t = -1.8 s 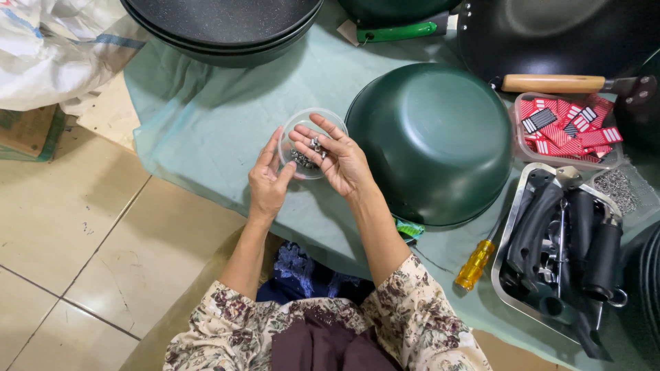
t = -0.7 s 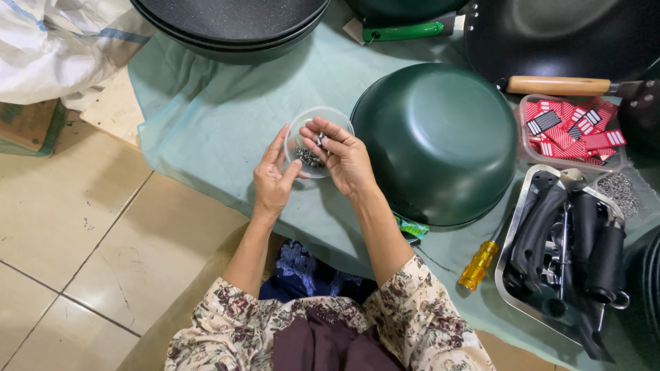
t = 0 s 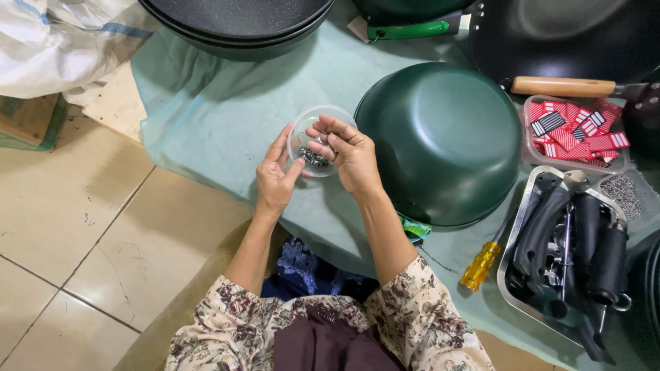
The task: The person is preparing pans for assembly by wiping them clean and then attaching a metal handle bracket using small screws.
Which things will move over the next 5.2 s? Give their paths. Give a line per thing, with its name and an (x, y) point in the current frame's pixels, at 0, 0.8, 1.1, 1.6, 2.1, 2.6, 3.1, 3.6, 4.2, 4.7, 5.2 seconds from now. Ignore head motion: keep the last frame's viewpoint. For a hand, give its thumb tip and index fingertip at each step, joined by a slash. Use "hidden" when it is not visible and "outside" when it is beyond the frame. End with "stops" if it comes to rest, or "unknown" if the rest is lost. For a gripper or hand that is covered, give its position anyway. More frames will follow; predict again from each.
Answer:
handful of small screws and nuts: (326, 140) (332, 144) (335, 145) (339, 148) (343, 150) hidden hidden hidden hidden hidden hidden
left hand: (305, 162)/(291, 126) (303, 162)/(289, 126) (302, 163)/(291, 127) (310, 166)/(301, 132) (303, 165)/(291, 128) (312, 168)/(304, 135) (307, 169)/(302, 137) stops
right hand: (329, 137)/(323, 118) (342, 123)/(324, 116) (325, 132)/(323, 123) (314, 144)/(320, 144) (331, 128)/(332, 131) (307, 154)/(307, 153) (309, 157)/(309, 155) (313, 161)/(311, 156) (317, 165)/(317, 168) (316, 149)/(319, 147) (330, 139)/(327, 135)

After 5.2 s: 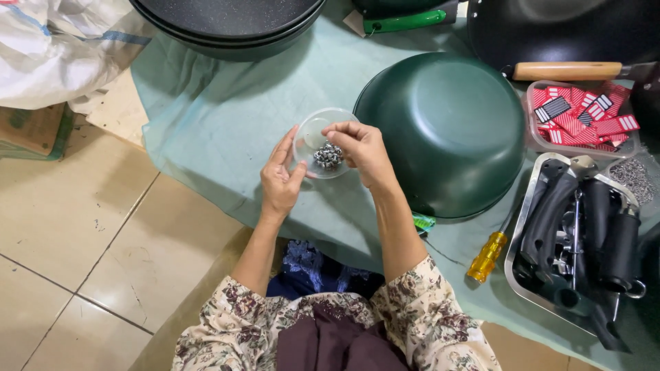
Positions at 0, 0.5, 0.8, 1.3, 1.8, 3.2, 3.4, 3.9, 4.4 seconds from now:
clear round plastic tub: (328, 143) (331, 143) (329, 142) (331, 144) (328, 145) (324, 148) (323, 148) (322, 146) (318, 103)
left hand: (306, 165)/(297, 131) (306, 166)/(298, 132) (305, 164)/(296, 130) (306, 164)/(297, 132) (307, 167)/(296, 132) (303, 165)/(294, 130) (305, 165)/(294, 129) (304, 164)/(293, 129) (301, 125)/(284, 99)
right hand: (329, 136)/(326, 132) (331, 166)/(327, 162) (329, 158)/(327, 156) (322, 163)/(320, 161) (342, 126)/(337, 122) (355, 144)/(340, 101) (369, 113)/(337, 101) (380, 102)/(336, 102) (372, 105)/(349, 99)

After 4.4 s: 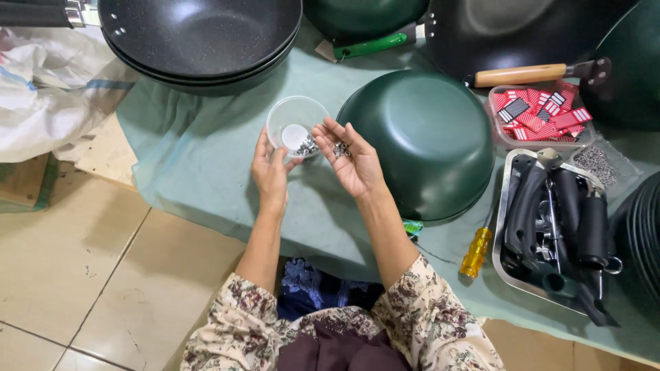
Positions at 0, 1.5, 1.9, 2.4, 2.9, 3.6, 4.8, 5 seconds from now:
clear round plastic tub: (298, 127) (311, 73) stops
handful of small screws and nuts: (341, 149) hidden hidden hidden (463, 259) stops
left hand: (284, 149)/(265, 127) (433, 257)/(451, 243) (440, 261)/(452, 242) (481, 256)/(503, 256) (588, 282)/(627, 279) (557, 214)/(573, 209) (522, 231)/(531, 212) (524, 227)/(531, 210)
right hand: (348, 124)/(326, 121) (447, 243)/(442, 225) (451, 249)/(449, 232) (548, 278)/(547, 264) (625, 293)/(633, 276) (605, 183)/(604, 171) (549, 223)/(546, 224) (540, 238)/(547, 225)

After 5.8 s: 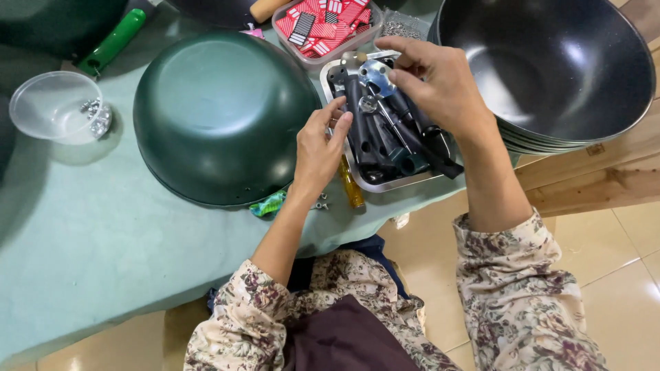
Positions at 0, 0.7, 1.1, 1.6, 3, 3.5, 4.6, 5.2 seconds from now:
shiny metal handle bracket: (376, 78) (259, 202) (279, 203) (275, 212) (268, 201) (262, 200) stops
left hand: (347, 115)/(344, 99) (262, 203)/(285, 197) (251, 216)/(277, 221) (230, 223)/(241, 212) (244, 188)/(256, 193) (256, 185)/(251, 183) (251, 184)/(248, 187) (249, 184)/(247, 187)
right hand: (392, 74)/(403, 80) (277, 180)/(269, 176) (284, 190)/(282, 198) (281, 199)/(277, 204) (270, 187)/(264, 198) (268, 184)/(258, 198) (261, 201)/(262, 219) (275, 203)/(265, 211)

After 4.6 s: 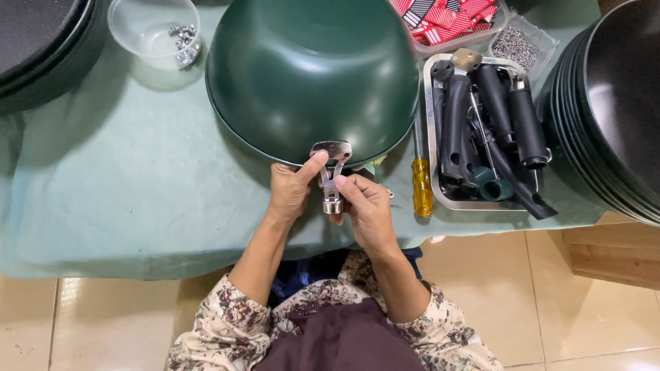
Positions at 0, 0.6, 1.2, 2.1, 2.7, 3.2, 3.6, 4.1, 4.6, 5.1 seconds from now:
dark green wok without handle: (312, 74) (311, 75) (312, 69) (314, 70) (317, 60) stops
shiny metal handle bracket: (331, 175) (329, 175) (327, 173) (324, 173) (330, 166) (335, 159) stops
green patterned cloth: (373, 164) (373, 164) (352, 189) (328, 188) stops
single small silver screw: hidden hidden hidden hidden (389, 181) (350, 159) hidden hidden hidden (338, 134)
left hand: (325, 154)/(322, 156) (323, 154)/(320, 156) (321, 153)/(316, 150) (316, 157)/(311, 148) (323, 144)/(319, 141) (330, 130)/(323, 124) (331, 138)/(324, 130) stops
right hand: (339, 176)/(334, 195) (355, 183)/(340, 188) (341, 194)/(360, 170) (402, 189)/(398, 180) (398, 182)/(392, 176) (358, 164)/(353, 154) (335, 146)/(340, 125) (333, 139)/(335, 123) (334, 140)/(332, 127) (339, 140)/(335, 126)

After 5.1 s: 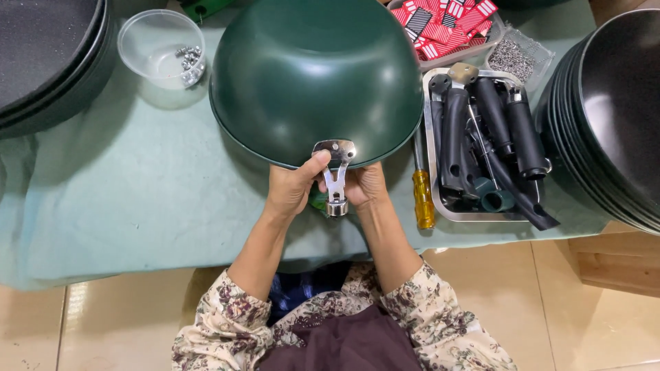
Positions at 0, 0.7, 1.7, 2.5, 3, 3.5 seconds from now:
shiny metal handle bracket: (335, 176) (336, 178) (332, 171) (328, 171) (325, 167) (324, 166)
green patterned cloth: (320, 201) (320, 201) hidden (413, 167) (422, 136) (445, 121)
single small silver screw: (335, 147) (338, 148) (332, 140) (328, 141) (324, 137) (322, 137)
left hand: (329, 154)/(324, 147) (332, 156)/(327, 149) (326, 149)/(321, 144) (322, 149)/(319, 143) (319, 142)/(315, 127) (316, 144)/(307, 122)
right hand: (336, 153)/(332, 140) (363, 161)/(361, 132) (338, 178)/(334, 175) (397, 172)/(408, 138) (406, 154)/(407, 152) (408, 163)/(410, 149)

